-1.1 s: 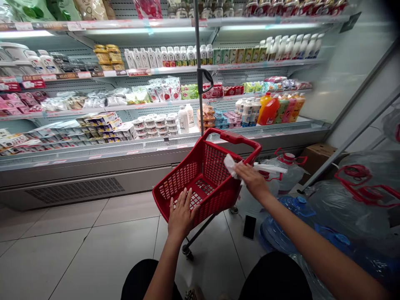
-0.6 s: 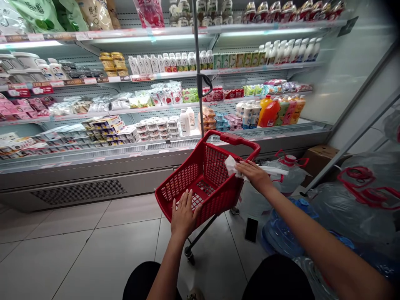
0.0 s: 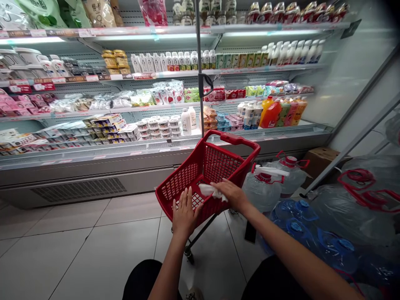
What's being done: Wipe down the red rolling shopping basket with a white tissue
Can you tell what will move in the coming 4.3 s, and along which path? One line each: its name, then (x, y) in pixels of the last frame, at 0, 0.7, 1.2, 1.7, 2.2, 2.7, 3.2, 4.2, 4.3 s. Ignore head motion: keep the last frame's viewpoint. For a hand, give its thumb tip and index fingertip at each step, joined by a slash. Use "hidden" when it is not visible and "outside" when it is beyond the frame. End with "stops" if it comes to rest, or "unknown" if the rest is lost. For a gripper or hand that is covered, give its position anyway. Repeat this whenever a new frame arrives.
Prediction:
white tissue: (211, 192) (221, 186) (208, 196) (209, 195) (216, 191) (213, 191) (215, 192) (218, 183) (217, 184)
left hand: (200, 204)/(190, 188) (204, 205)/(197, 191) stops

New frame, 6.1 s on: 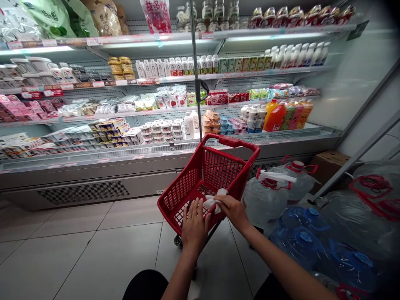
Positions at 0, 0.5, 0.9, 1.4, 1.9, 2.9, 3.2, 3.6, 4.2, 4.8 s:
white tissue: (214, 201) (226, 188) (234, 177) (210, 207) (213, 212) (215, 196) (209, 208) (208, 201) (211, 206) (215, 191)
left hand: (208, 214)/(204, 199) (208, 214)/(202, 198) (206, 225)/(200, 201) (205, 222)/(197, 201) (209, 222)/(200, 203) (209, 221)/(200, 202) (207, 223)/(195, 202) (203, 230)/(195, 204) (212, 226)/(200, 204) (192, 229)/(190, 202)
right hand: (219, 201)/(214, 198) (230, 189)/(225, 185) (239, 178)/(234, 175) (218, 209)/(210, 205) (217, 215)/(210, 209) (225, 205)/(212, 197) (219, 213)/(207, 212) (221, 209)/(208, 205) (220, 215)/(208, 211) (227, 195)/(214, 192)

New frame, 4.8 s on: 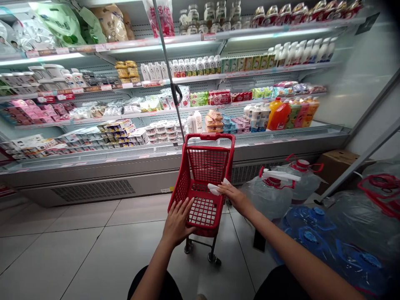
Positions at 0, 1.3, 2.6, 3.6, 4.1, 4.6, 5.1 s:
red rolling shopping basket: (204, 187) (209, 182) (212, 182) (205, 188) (203, 188) (203, 190) (206, 191)
white tissue: (217, 188) (222, 207) (245, 202) (238, 217) (243, 204) (232, 203) (241, 199)
left hand: (194, 225)/(193, 199) (213, 218)/(214, 202) (234, 228)/(239, 211) (236, 225)/(229, 197) (211, 205)/(212, 191) (217, 208)/(221, 193) (210, 206)/(211, 192)
right hand: (229, 193)/(216, 189) (236, 222)/(222, 210) (260, 214)/(248, 199) (248, 232)/(234, 217) (256, 211)/(246, 199) (229, 211)/(217, 198) (252, 212)/(245, 199)

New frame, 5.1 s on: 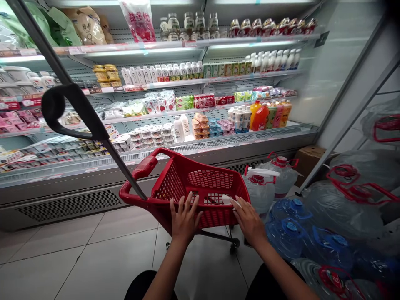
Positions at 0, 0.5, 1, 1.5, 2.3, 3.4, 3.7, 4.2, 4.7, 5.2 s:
white tissue: (228, 200) (203, 201) (217, 202) (197, 206) (208, 204) (212, 207) (213, 209) (206, 199) (217, 208) (219, 198)
left hand: (199, 210)/(199, 195) (196, 212)/(196, 195) (196, 215)/(198, 197) (193, 216)/(191, 198) (193, 199)/(196, 203) (203, 207)/(206, 203) (202, 205)/(203, 192) (192, 201)/(198, 194) (203, 197)/(211, 199) (209, 189)/(206, 190)
right hand: (240, 212)/(232, 199) (204, 213)/(193, 200) (230, 215)/(218, 201) (208, 212)/(200, 201) (221, 198)/(221, 197) (221, 197)/(221, 204) (224, 195)/(222, 200) (219, 201)/(223, 206) (216, 193)/(218, 186) (233, 185)/(232, 180)

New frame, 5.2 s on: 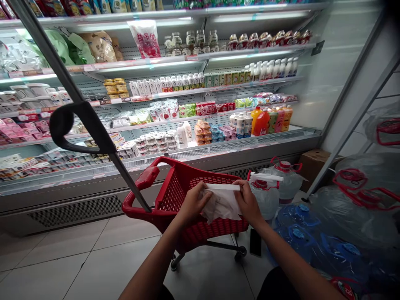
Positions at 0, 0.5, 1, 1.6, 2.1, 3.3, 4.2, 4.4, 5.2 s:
white tissue: (221, 203) (221, 195) (213, 210) (220, 219) (226, 225) (231, 224) (223, 215) (224, 215) (233, 224)
left hand: (211, 193)/(208, 194) (211, 191)/(206, 196) (212, 199)/(211, 198) (210, 199)/(212, 187) (217, 211)/(224, 208) (231, 216)/(226, 214) (217, 201)/(220, 200) (203, 179)/(218, 185) (217, 221)/(220, 231)
right hand: (234, 189)/(233, 184) (229, 194)/(224, 195) (229, 193)/(229, 185) (230, 194)/(226, 199) (221, 210)/(228, 210) (227, 204)/(230, 204) (229, 217)/(224, 204) (231, 204)/(225, 198) (250, 203)/(239, 202)

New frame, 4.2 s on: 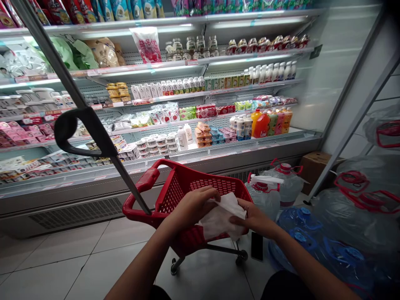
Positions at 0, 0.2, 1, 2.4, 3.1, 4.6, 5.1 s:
white tissue: (223, 217) (223, 217) (233, 227) (215, 217) (186, 223) (199, 217) (207, 217)
left hand: (216, 203)/(220, 203) (202, 181)/(218, 188) (217, 223)/(219, 234) (194, 217)/(195, 207) (178, 210)/(184, 193) (177, 215)/(174, 198) (175, 214)/(171, 197)
right hand: (229, 220)/(224, 207) (231, 207)/(225, 201) (249, 205)/(239, 205) (221, 229)/(208, 213) (184, 229)/(176, 211) (203, 227)/(190, 211) (214, 227)/(198, 214)

